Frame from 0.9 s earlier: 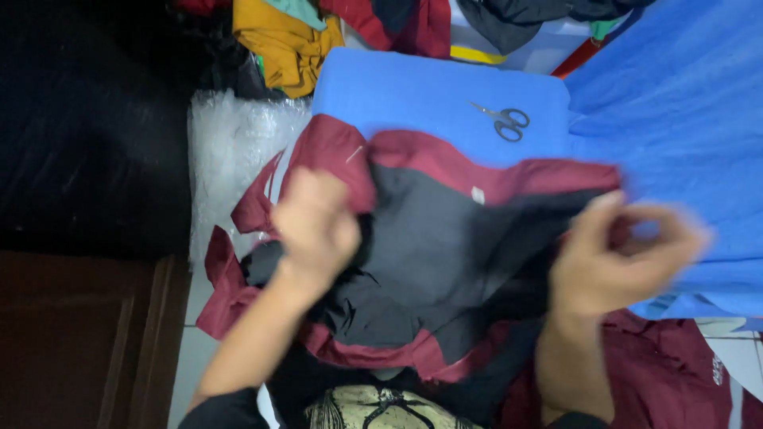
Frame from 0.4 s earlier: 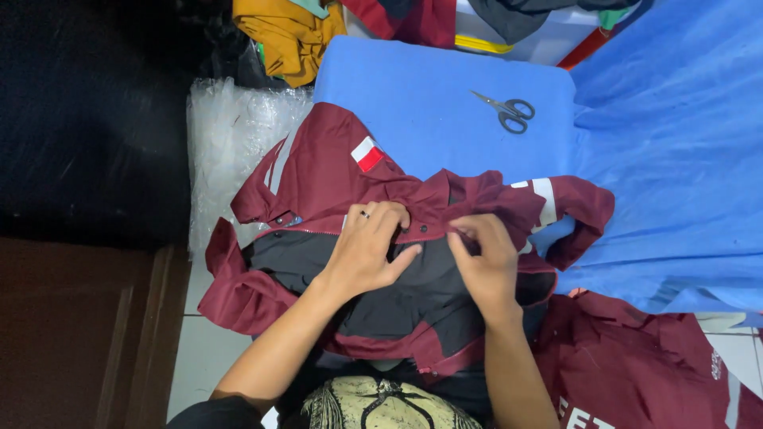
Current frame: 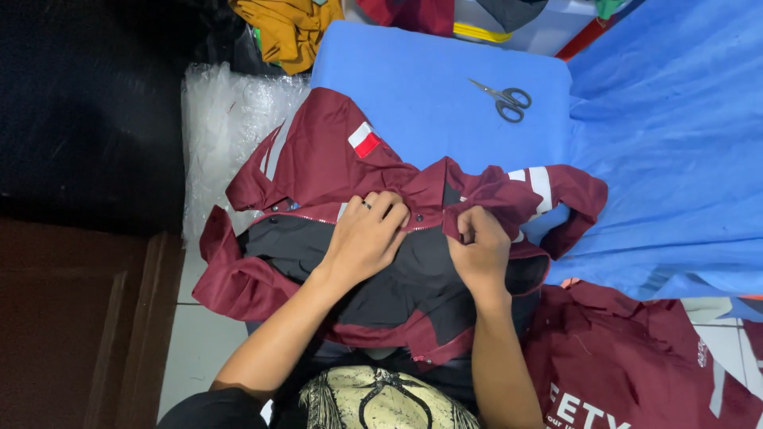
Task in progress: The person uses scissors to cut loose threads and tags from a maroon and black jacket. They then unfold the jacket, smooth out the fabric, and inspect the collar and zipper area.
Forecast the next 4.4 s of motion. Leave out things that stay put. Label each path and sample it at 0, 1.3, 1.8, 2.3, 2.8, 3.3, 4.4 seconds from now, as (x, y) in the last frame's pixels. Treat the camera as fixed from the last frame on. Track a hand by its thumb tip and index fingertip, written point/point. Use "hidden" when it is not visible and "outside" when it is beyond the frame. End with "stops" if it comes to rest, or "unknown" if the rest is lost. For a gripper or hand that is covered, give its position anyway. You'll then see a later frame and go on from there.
maroon jacket with black lining: (399, 232) (418, 168) (404, 149) (409, 158) (408, 165) (419, 171) (428, 175)
left hand: (409, 227)/(398, 225) (491, 39)/(482, 54) (223, 186)/(225, 189) (219, 169)/(247, 152) (275, 175)/(235, 158) (316, 275)/(335, 280) (402, 405)/(413, 400)

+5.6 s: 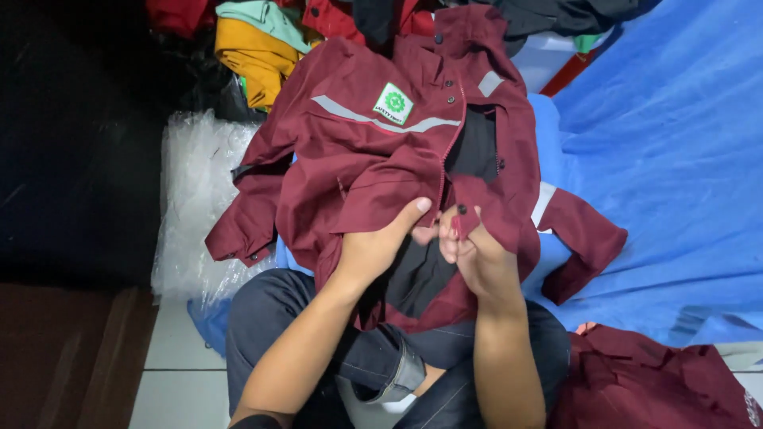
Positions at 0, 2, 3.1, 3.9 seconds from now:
left hand: (423, 198)/(421, 212) (453, 248)/(445, 235) (450, 245)/(446, 247) (425, 223)/(406, 231)
right hand: (475, 206)/(450, 236) (520, 270)/(526, 290) (494, 217)/(490, 212) (399, 300)/(427, 316)

